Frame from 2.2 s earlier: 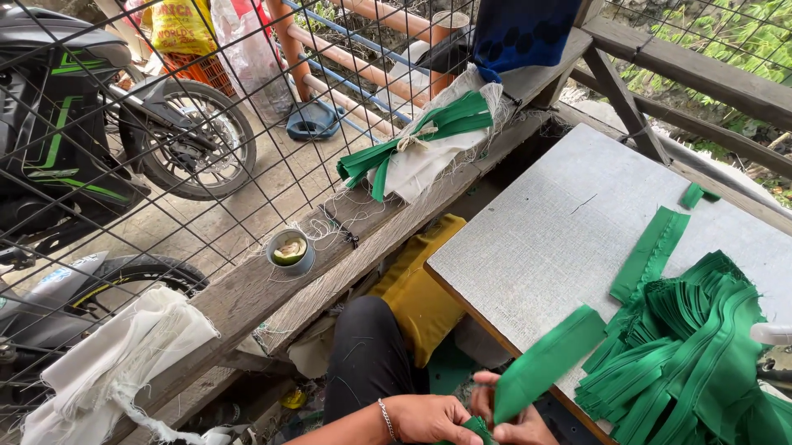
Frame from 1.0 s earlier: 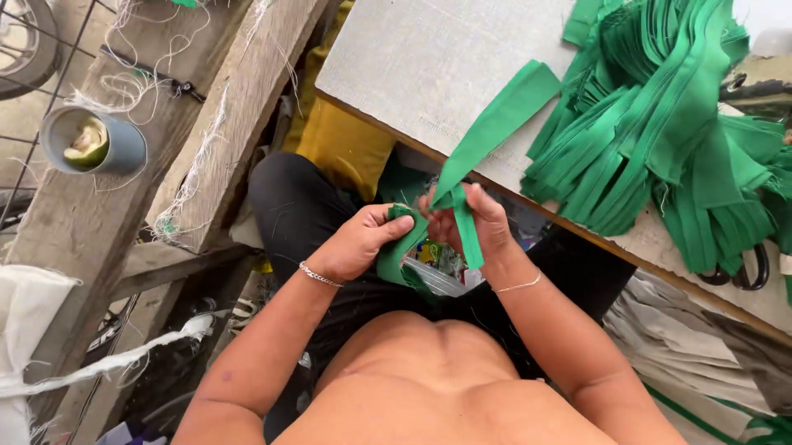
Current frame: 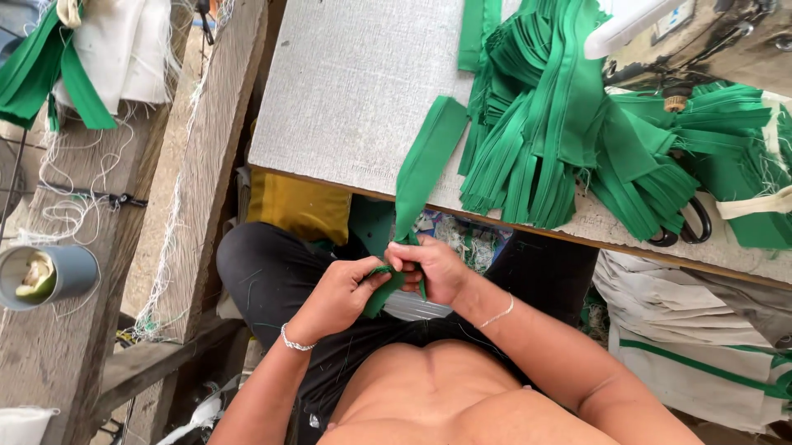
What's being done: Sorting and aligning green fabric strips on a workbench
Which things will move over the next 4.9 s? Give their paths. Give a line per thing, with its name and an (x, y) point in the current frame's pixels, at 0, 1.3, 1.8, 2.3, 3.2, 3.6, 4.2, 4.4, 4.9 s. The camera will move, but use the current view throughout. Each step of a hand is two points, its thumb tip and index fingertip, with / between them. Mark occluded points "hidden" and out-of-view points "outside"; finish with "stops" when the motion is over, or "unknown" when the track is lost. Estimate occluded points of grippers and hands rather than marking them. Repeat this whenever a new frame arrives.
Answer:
stack of green fabric strips: (381, 289) (385, 245) (396, 277) (411, 280) (389, 280) (393, 274) (399, 265) (407, 279) (400, 297)
green fabric strip: (478, 32) (478, 32) (436, 173) (445, 176) (442, 197) (421, 226) hidden hidden hidden
green fabric strip: hidden hidden hidden hidden hidden (434, 156) (434, 156) (434, 156) (414, 182)
left hand: (380, 271)/(385, 285) (396, 249)/(400, 249) (404, 275)/(409, 274) (417, 278)/(406, 235) (384, 267)/(377, 268) (399, 272)/(397, 265) (400, 268)/(397, 267) (408, 274)/(408, 269) (405, 298)/(395, 266)
right hand: (389, 245)/(395, 270) (406, 254)/(408, 233) (409, 265)/(417, 241) (443, 296)/(426, 258) (412, 302)/(406, 298) (413, 286)/(415, 286) (417, 296)/(427, 272) (418, 265)/(409, 234) (401, 220)/(404, 232)

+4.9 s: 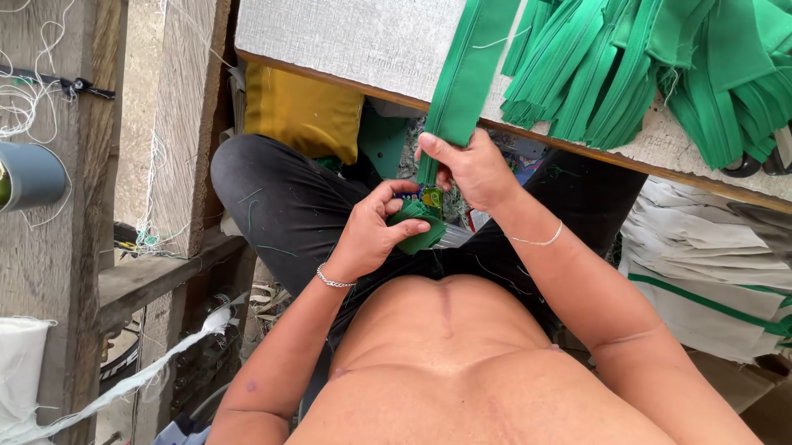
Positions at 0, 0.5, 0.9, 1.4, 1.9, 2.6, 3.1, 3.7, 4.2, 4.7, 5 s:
stack of green fabric strips: (418, 226) (419, 225) (412, 222) (395, 208) (348, 195) (326, 195) (273, 181) (256, 221) (344, 247) outside outside
green fabric strip: (468, 74) (462, 79) (464, 84) (464, 91) (460, 90) (470, 29) (470, 29) (470, 29) (470, 29) (470, 29) (482, 21)
left hand: (425, 228)/(415, 191) (424, 221)/(423, 221) (420, 212)/(417, 212) (405, 190)/(402, 190) (340, 141)/(346, 145) (313, 166)/(313, 163) (147, 108)/(169, 111) (197, 218)/(209, 195) (301, 206)/(309, 188) outside outside
right hand: (425, 138)/(428, 152) (427, 144)/(424, 151) (426, 144)/(421, 148) (423, 149)/(422, 163) (420, 163)/(400, 155) (373, 236)/(360, 153) (402, 226)/(381, 226) (416, 235)/(419, 173) (349, 264)/(345, 223) (384, 191)/(376, 176) (440, 124)/(410, 132)

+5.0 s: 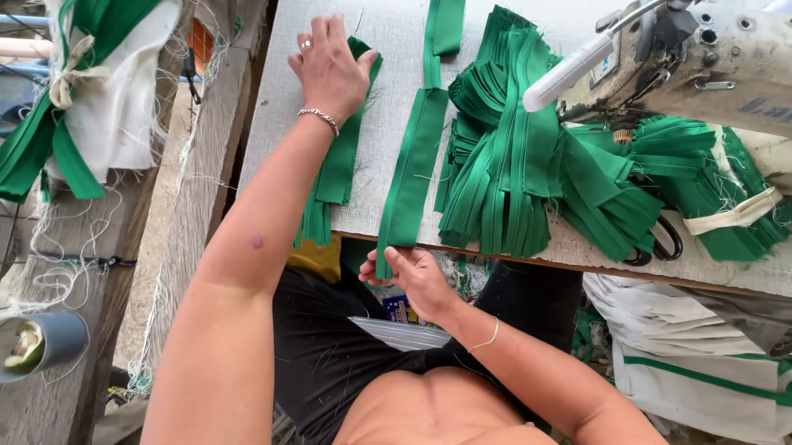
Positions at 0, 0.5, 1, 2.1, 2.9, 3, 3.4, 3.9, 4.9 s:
stack of green fabric strips: (338, 155) (299, 188) stops
stack of green fabric strips: hidden hidden (384, 306) (372, 334) (281, 315) (346, 323) (364, 343) (384, 328) (363, 330)
green fabric strip: (413, 173) (383, 265) hidden hidden hidden hidden hidden hidden hidden
green fabric strip: hidden hidden hidden hidden (424, 109) (424, 109) (424, 109) (402, 177) (394, 202)
left hand: (372, 52)/(341, 27) (412, 181)/(400, 171) (388, 305)/(368, 289) (379, 317)/(380, 327) (276, 287)/(282, 286) (352, 281)/(356, 266) (374, 330)/(372, 328) (381, 304)/(380, 311) (347, 289)/(350, 294)
right hand: (390, 251)/(369, 259) (350, 356)/(354, 372) (395, 262)/(381, 267) (392, 304)/(379, 284) (370, 323)/(381, 329) (358, 351)/(377, 347) (393, 290)/(375, 265) (371, 288)/(372, 282) (386, 272)/(388, 287)

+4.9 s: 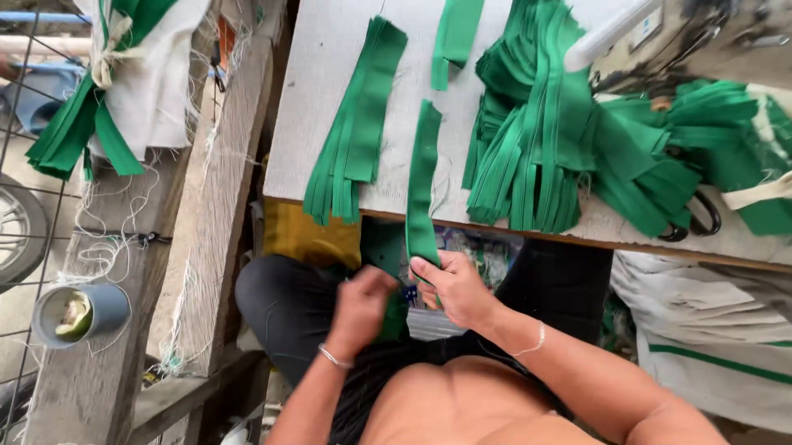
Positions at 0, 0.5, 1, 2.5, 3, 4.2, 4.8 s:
stack of green fabric strips: (391, 315) (394, 272) (400, 304) (416, 275) (402, 325) (410, 257) (390, 302)
green fabric strip: (423, 185) (421, 244) hidden hidden hidden hidden hidden
green fabric strip: hidden hidden hidden (434, 148) (436, 173) hidden hidden
left hand: (374, 274)/(378, 279) (402, 234)/(405, 241) (408, 292)/(406, 299) (415, 255)/(416, 256) (402, 316)/(397, 302) (414, 240)/(419, 242) (389, 294)/(392, 294)
right hand: (414, 257)/(416, 272) (401, 309)/(409, 306) (424, 284)/(419, 280) (413, 308)/(413, 307) (404, 237)/(389, 242) (415, 318)/(419, 314) (408, 246)/(393, 255)

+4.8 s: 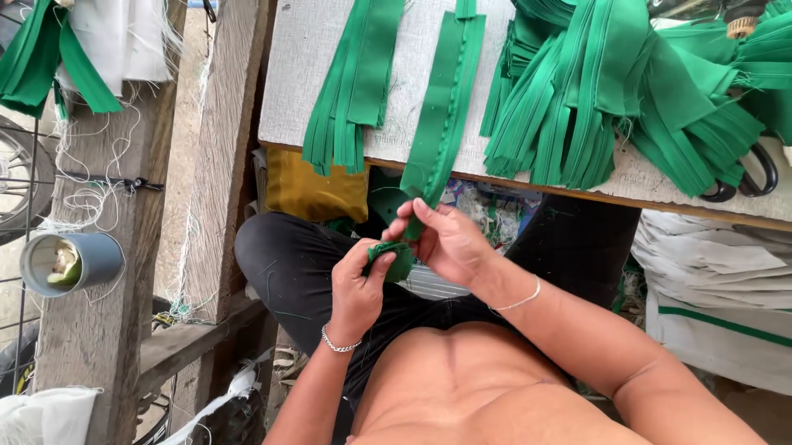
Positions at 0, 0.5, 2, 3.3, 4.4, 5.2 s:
stack of green fabric strips: (392, 260) (412, 286) (379, 66) (363, 28) stops
small bunch of green fabric strips: hidden (417, 130) (447, 159) (443, 235) stops
large pile of green fabric strips: (563, 93) (563, 93) (563, 93) (563, 93) (580, 40) (577, 43)
left hand: (392, 251)/(395, 252) (408, 270)/(418, 273) outside (436, 243)/(424, 197) (463, 223)/(466, 221) (461, 233)/(463, 237)
right hand: (413, 201)/(397, 210) (413, 219)/(412, 246) (452, 234)/(435, 241) (460, 249)/(436, 225) (456, 14)/outside outside

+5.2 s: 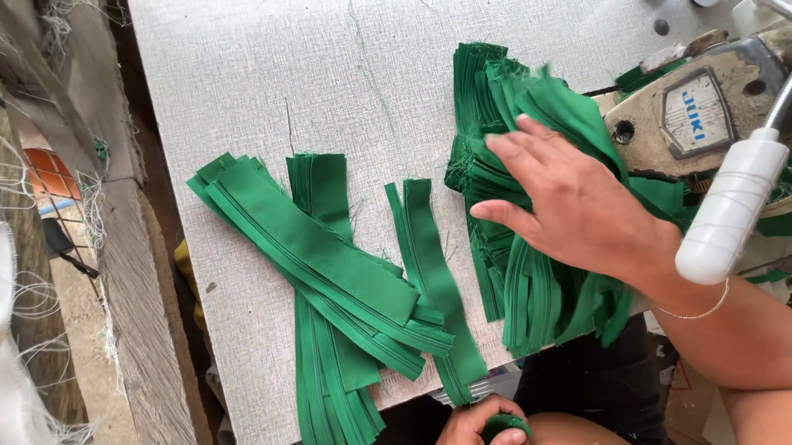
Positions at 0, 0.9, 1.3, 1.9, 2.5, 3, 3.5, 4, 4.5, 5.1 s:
small bunch of green fabric strips: (505, 428) (513, 434) (516, 439) (519, 439) outside outside (561, 412) (507, 357) (499, 366) (503, 358)
large pile of green fabric strips: (538, 198) (528, 202) (532, 202) (538, 195) (574, 225) (620, 253) (594, 233) (529, 217) (528, 194) (528, 194)
left hand: (524, 431)/(521, 423) (535, 437)/(530, 428) (536, 441)/(534, 431) outside/(539, 437) outside outside (584, 400)/(598, 376) (521, 347)/(529, 331) (514, 355)/(526, 342) (520, 348)/(527, 332)
right hand: (478, 215)/(491, 144) (536, 228)/(533, 183) (551, 249)/(551, 229) (522, 385)/(510, 315) (633, 385)/(619, 313) (633, 355)/(634, 330) outside/(623, 379) (468, 201)/(466, 99) (459, 331)/(434, 209) (581, 241)/(606, 196)

